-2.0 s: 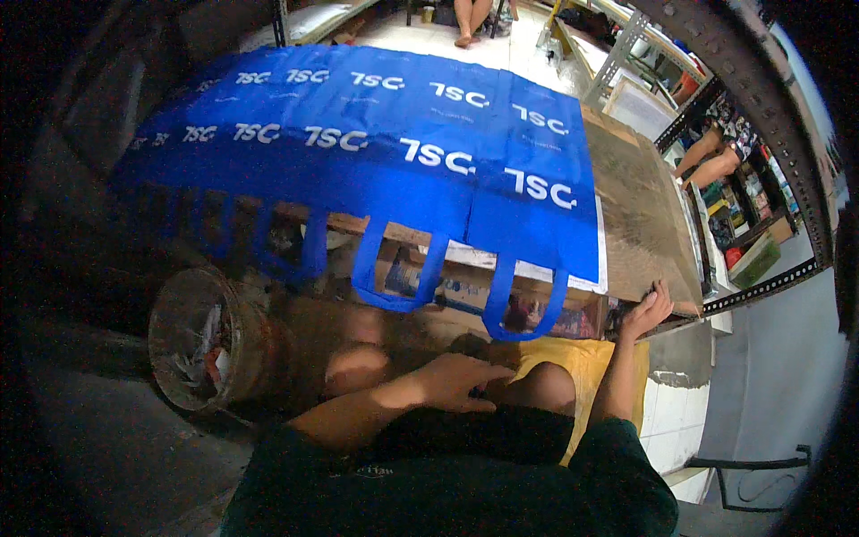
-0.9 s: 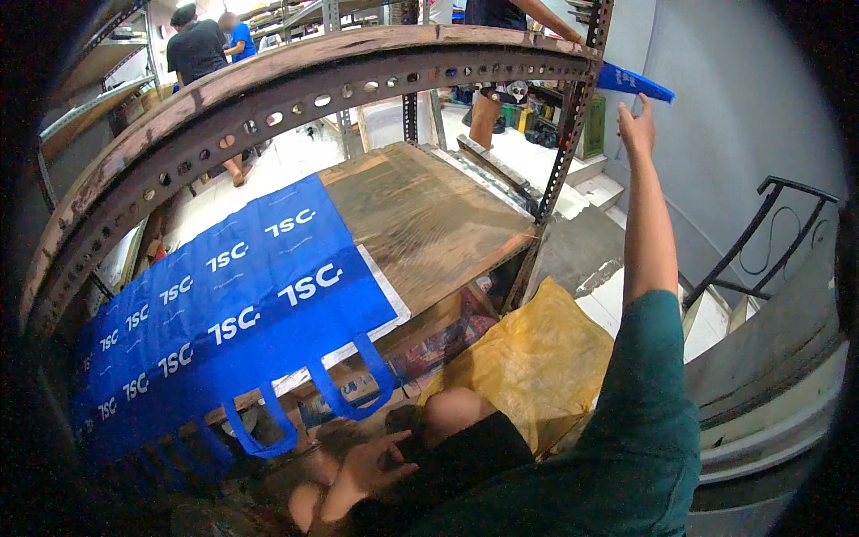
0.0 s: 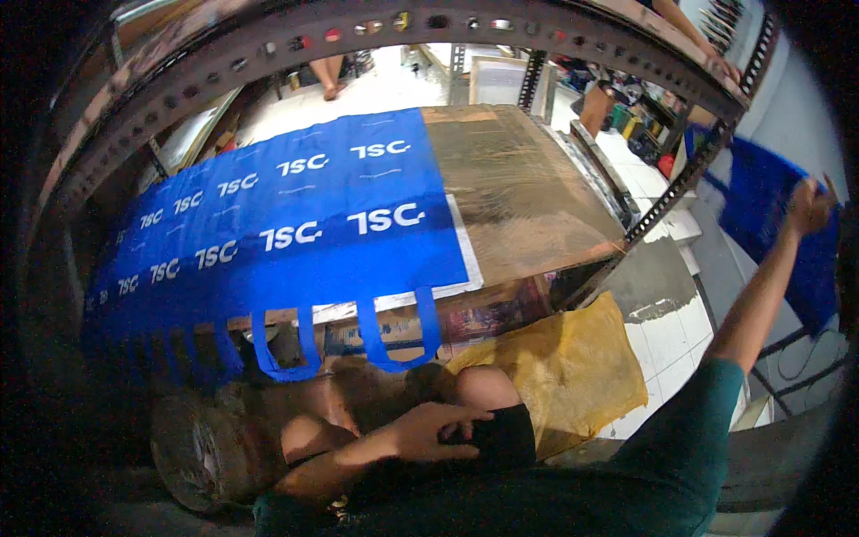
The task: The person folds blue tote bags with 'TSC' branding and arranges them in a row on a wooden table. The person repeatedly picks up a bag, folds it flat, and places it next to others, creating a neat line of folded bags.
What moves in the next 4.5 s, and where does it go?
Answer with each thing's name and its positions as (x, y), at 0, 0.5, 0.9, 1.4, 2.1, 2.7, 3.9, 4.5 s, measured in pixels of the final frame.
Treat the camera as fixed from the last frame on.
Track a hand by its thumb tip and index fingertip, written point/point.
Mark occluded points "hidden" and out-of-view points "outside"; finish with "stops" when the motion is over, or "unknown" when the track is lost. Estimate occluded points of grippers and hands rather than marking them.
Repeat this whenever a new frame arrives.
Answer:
blue TSC tote bag: (778, 228) (717, 315) (567, 256) (560, 265) (471, 114) (463, 135) (457, 138) (457, 138)
left hand: (473, 448)/(489, 413) (525, 312)/(560, 322) (543, 319)/(558, 305) (530, 238)/(535, 231) (419, 345)/(412, 286) (319, 445)/(306, 435) (313, 450)/(300, 441) (304, 454)/(296, 445)
right hand: (811, 175)/(822, 172) (780, 212)/(775, 182) (694, 208)/(681, 182) (585, 319)/(599, 290) (522, 139)/(518, 125) (516, 145)/(513, 133) (511, 149)/(505, 144) (519, 148)/(522, 138)

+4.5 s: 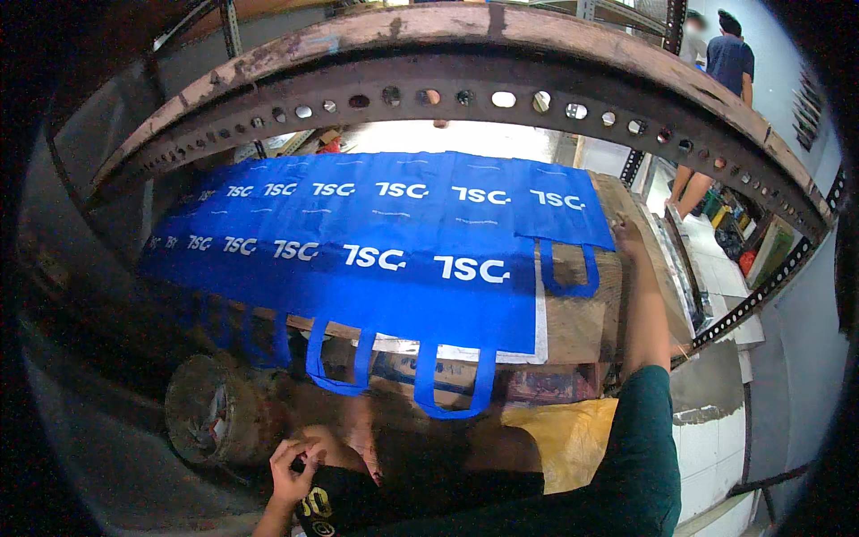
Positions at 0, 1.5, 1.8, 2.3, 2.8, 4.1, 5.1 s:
blue TSC tote bag: hidden (831, 281) (795, 286) (803, 370) (725, 396) (572, 284) (570, 281)
left hand: (316, 458)/(311, 448) (366, 442)/(351, 424) (389, 468)/(386, 448) (420, 493)/(432, 470) (569, 456)/(590, 478) (532, 329)/(522, 311) (531, 328)/(522, 310)
right hand: (613, 223)/(618, 213) (810, 274)/(832, 268) (821, 252)/(831, 250) unknown

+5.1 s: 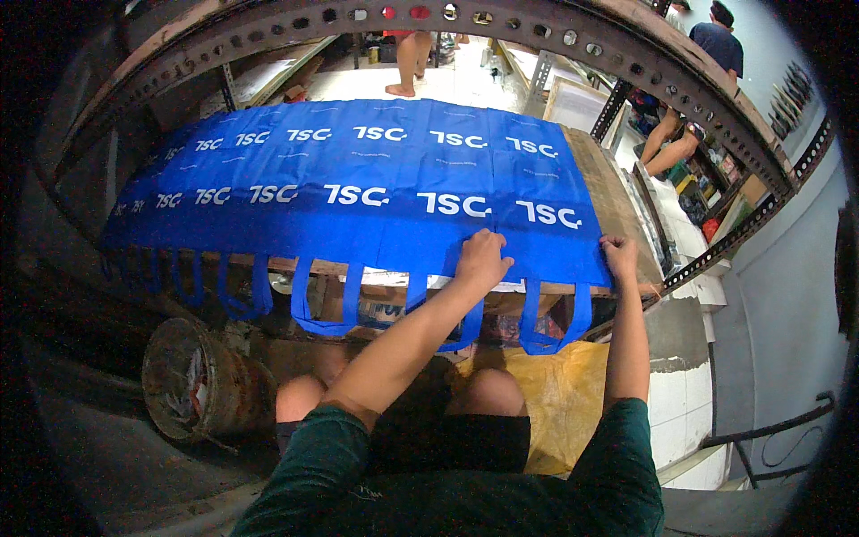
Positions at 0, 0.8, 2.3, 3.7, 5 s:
blue TSC tote bag: hidden hidden (746, 238) (704, 355) (636, 202)
left hand: (511, 263)/(502, 246) (512, 259)/(502, 239) (456, 381)/(477, 339) (576, 331)/(625, 356) (591, 215)/(590, 169)
right hand: (605, 242)/(603, 239) (604, 239)/(604, 235) (770, 214)/(791, 217) (795, 374)/(797, 343) (671, 275)/(679, 265)

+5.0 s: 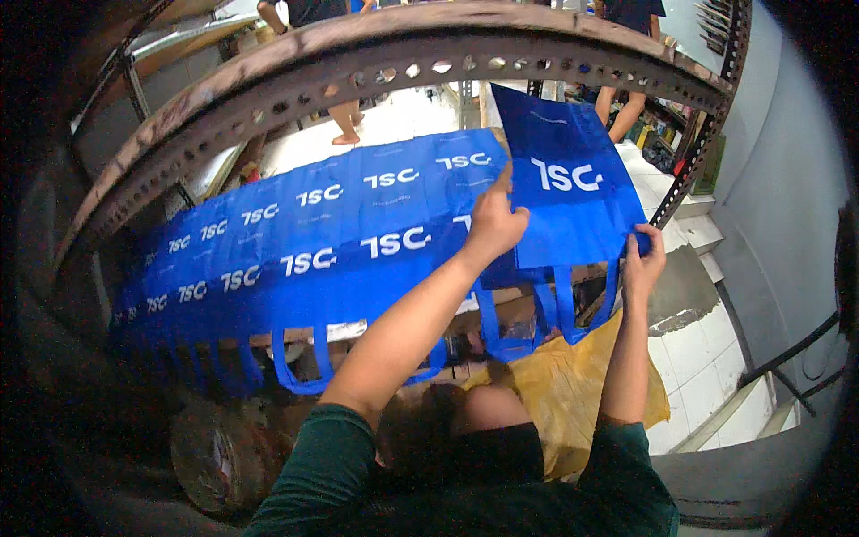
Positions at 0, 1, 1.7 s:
blue TSC tote bag: (566, 181) (529, 155) (527, 155)
left hand: (520, 212)/(506, 167) (376, 403)/(360, 362) (383, 417)/(370, 376)
right hand: (631, 239)/(637, 225) (569, 172)/(575, 162) (568, 170)/(583, 156)

